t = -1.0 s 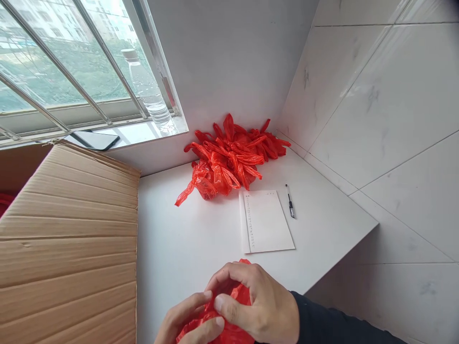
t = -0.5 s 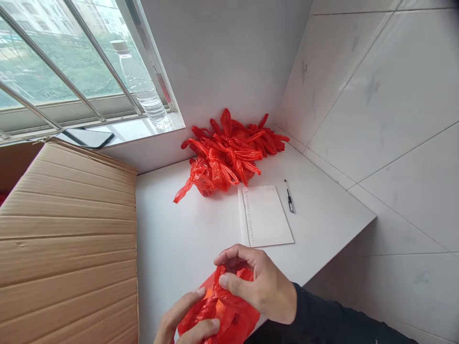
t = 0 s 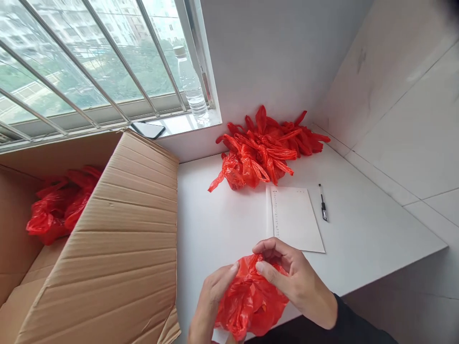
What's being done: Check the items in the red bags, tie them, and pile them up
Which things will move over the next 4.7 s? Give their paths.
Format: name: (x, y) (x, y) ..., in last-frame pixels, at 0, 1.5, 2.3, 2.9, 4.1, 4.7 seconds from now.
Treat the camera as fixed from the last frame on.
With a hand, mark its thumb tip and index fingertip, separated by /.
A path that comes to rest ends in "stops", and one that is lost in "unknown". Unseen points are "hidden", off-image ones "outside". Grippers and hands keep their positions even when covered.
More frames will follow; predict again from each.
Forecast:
right hand: (257, 264)/(253, 256) (257, 268)/(255, 261) (259, 266)/(255, 259) (267, 257)/(261, 246) (268, 301)/(264, 303) (253, 286)/(245, 272)

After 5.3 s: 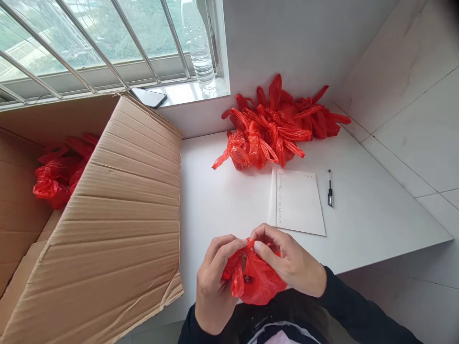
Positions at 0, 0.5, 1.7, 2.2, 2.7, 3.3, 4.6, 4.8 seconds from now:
red plastic bag: (256, 273) (251, 269) (257, 274) (254, 274) (255, 302) (265, 318) (258, 293) (254, 290)
left hand: (242, 258)/(249, 246) (221, 276)/(223, 249) (223, 265)/(228, 257) (210, 262)/(226, 262) (274, 316)/(250, 255) (247, 289)/(268, 272) (234, 261)/(241, 258) (234, 259)/(239, 257)
right hand: (254, 244)/(251, 249) (270, 236)/(269, 241) (278, 246)/(272, 234) unknown

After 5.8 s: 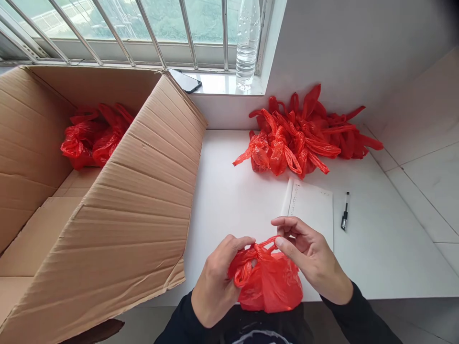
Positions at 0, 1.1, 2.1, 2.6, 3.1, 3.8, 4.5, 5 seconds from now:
red plastic bag: (268, 279) (259, 275) (254, 282) (261, 288) (257, 282) (266, 278) (275, 310) (277, 300)
left hand: (251, 261)/(256, 246) (232, 254)/(235, 257) (235, 273)/(235, 268) (240, 267)/(222, 248) (224, 269)/(224, 276) (239, 258)/(245, 245) (263, 269)/(255, 260) (276, 280)/(268, 262)
right hand: (278, 239)/(271, 227) (280, 251)/(276, 239) (250, 272)/(252, 258) unknown

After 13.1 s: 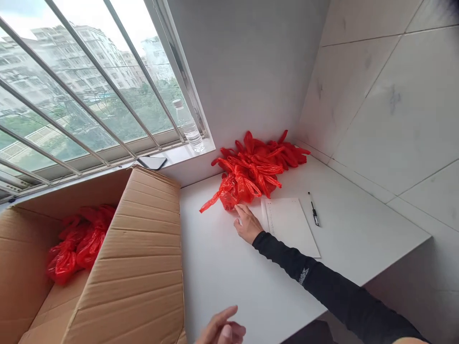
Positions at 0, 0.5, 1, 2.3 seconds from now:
red plastic bag: (229, 192) (239, 266) (244, 282) (252, 291)
right hand: (237, 220)/(232, 207) (260, 278)/(248, 269) (272, 264)/(265, 263) (271, 272)/(270, 274)

